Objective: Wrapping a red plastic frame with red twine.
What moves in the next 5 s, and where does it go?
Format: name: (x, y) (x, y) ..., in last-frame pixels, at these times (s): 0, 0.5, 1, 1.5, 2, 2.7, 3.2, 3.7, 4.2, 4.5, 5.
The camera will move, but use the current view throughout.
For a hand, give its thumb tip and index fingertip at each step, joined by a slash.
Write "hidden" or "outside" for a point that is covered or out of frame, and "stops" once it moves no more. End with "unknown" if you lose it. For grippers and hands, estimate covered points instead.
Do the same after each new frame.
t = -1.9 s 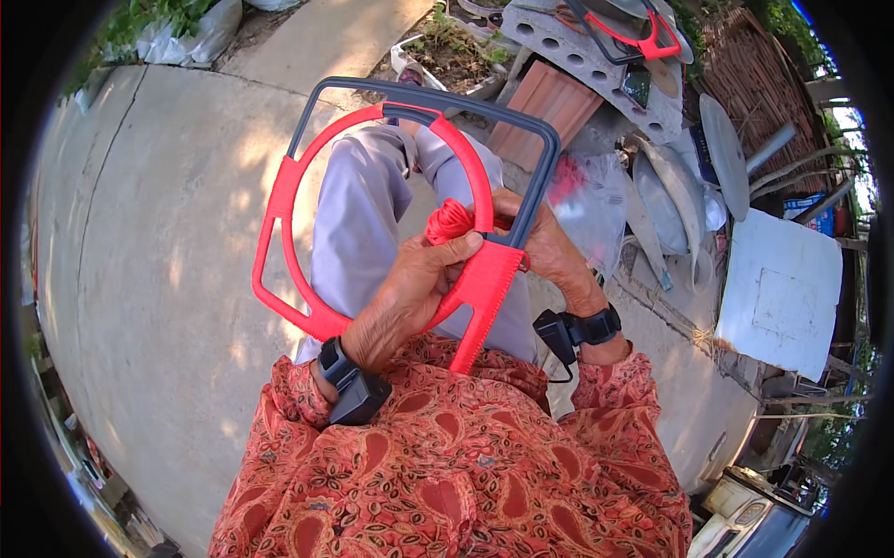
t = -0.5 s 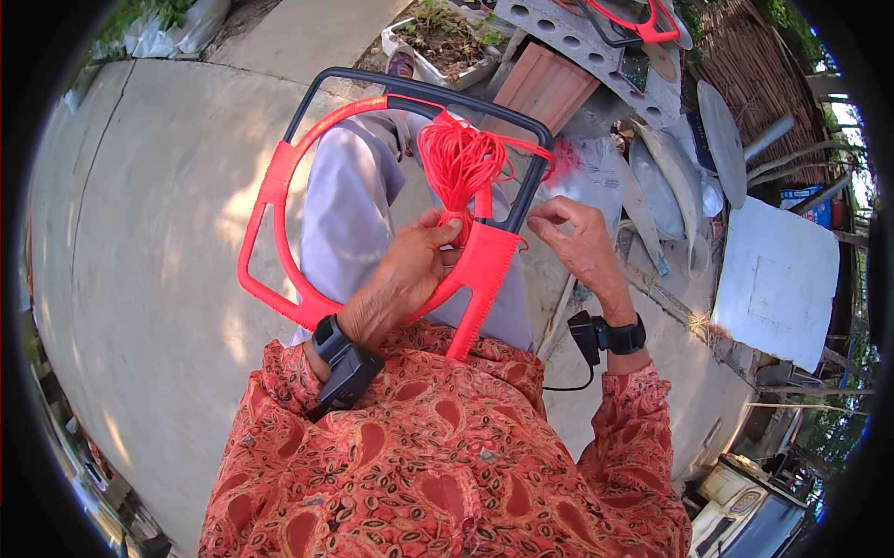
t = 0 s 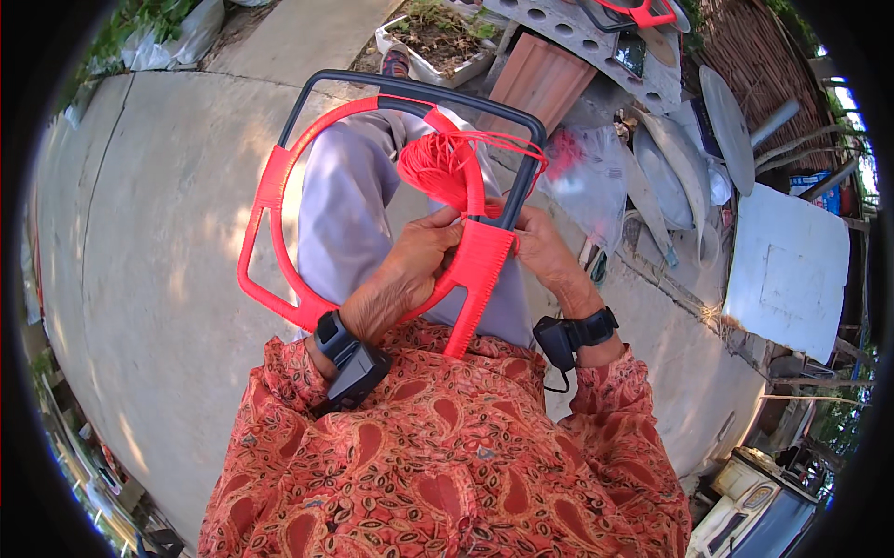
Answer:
bundle of red twine: (444, 172) (604, 240) (648, 353) (538, 245) (553, 255) (544, 269) (596, 295) (608, 302) (606, 283) (618, 223) (543, 212)
left hand: (468, 225)/(482, 214) (468, 214)/(485, 220) (467, 212)/(481, 220) (465, 220)/(479, 222) (467, 219)/(481, 211) (469, 206)/(484, 211) (471, 202)/(503, 221) (500, 241)/(509, 238) (512, 222)/(502, 187) (507, 210)/(508, 210) (438, 185)/(456, 196)
right hand: (487, 226)/(481, 210) (657, 227)/(636, 212) (638, 329)/(650, 323) (522, 222)/(522, 228) (528, 246)/(538, 245) (534, 242)/(537, 247) (600, 267)/(603, 293) (623, 273)/(625, 291) (585, 265)/(600, 259) (594, 211)/(617, 194) (505, 255)/(502, 239)

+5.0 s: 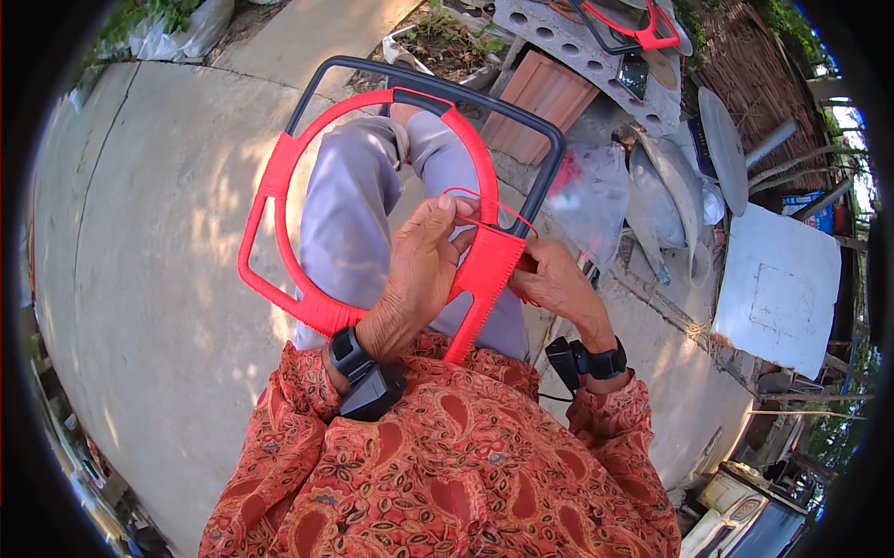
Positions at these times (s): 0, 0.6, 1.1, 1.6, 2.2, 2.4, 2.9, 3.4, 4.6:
red and black plastic frame: (391, 205) (379, 214) (367, 215) (360, 215) (373, 214) (373, 213) (379, 215) (385, 209) (392, 210)
bundle of red twine: (545, 230) (453, 218) (469, 210) (673, 277) (543, 257) (525, 251) (529, 251) (535, 257) (541, 277)
left hand: (446, 200)/(463, 211) (443, 210)/(458, 218) (466, 223)/(472, 221) (441, 204)/(455, 211) (464, 215)/(474, 223) (464, 212)/(476, 221) (466, 221)/(475, 222) (470, 220)/(482, 224) (479, 241)/(479, 242)
right hand: (506, 271)/(503, 254) (483, 228)/(480, 213) (465, 230)/(470, 208) (701, 250)/(688, 256) (540, 242)/(538, 233) (516, 229)/(512, 223) (513, 234)/(517, 225) (522, 239)/(527, 231) (528, 256)/(533, 247)

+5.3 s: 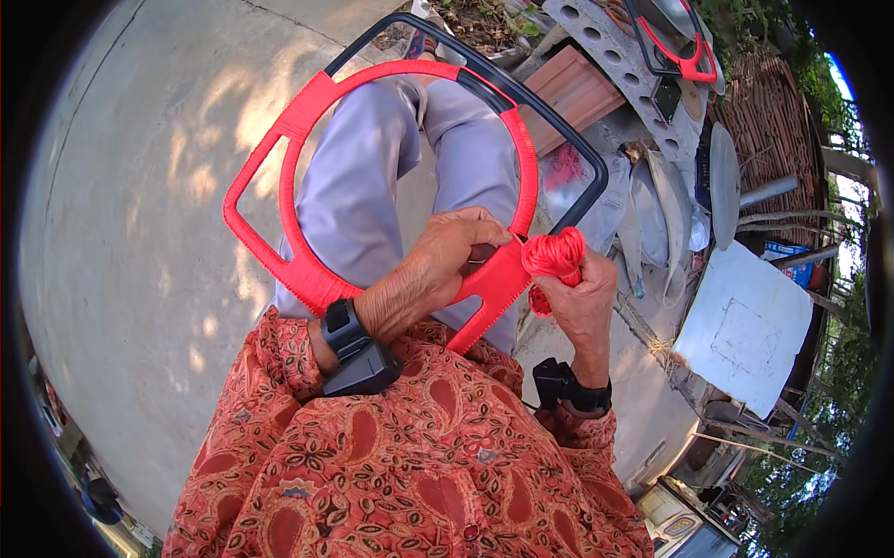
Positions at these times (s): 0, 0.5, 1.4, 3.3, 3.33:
red and black plastic frame: (409, 179) (409, 178) (430, 178) (424, 165) (423, 164)
bundle of red twine: (550, 266) (554, 261) (563, 307) (572, 309) (570, 306)
left hand: (504, 233)/(502, 236) (506, 226)/(500, 235) (510, 228)/(510, 239) (530, 244)/(533, 251) (532, 237)/(532, 247)
right hand: (534, 269)/(542, 249) (535, 265)/(542, 244) (565, 283)/(561, 283) (579, 286)/(574, 310) (575, 282)/(571, 305)

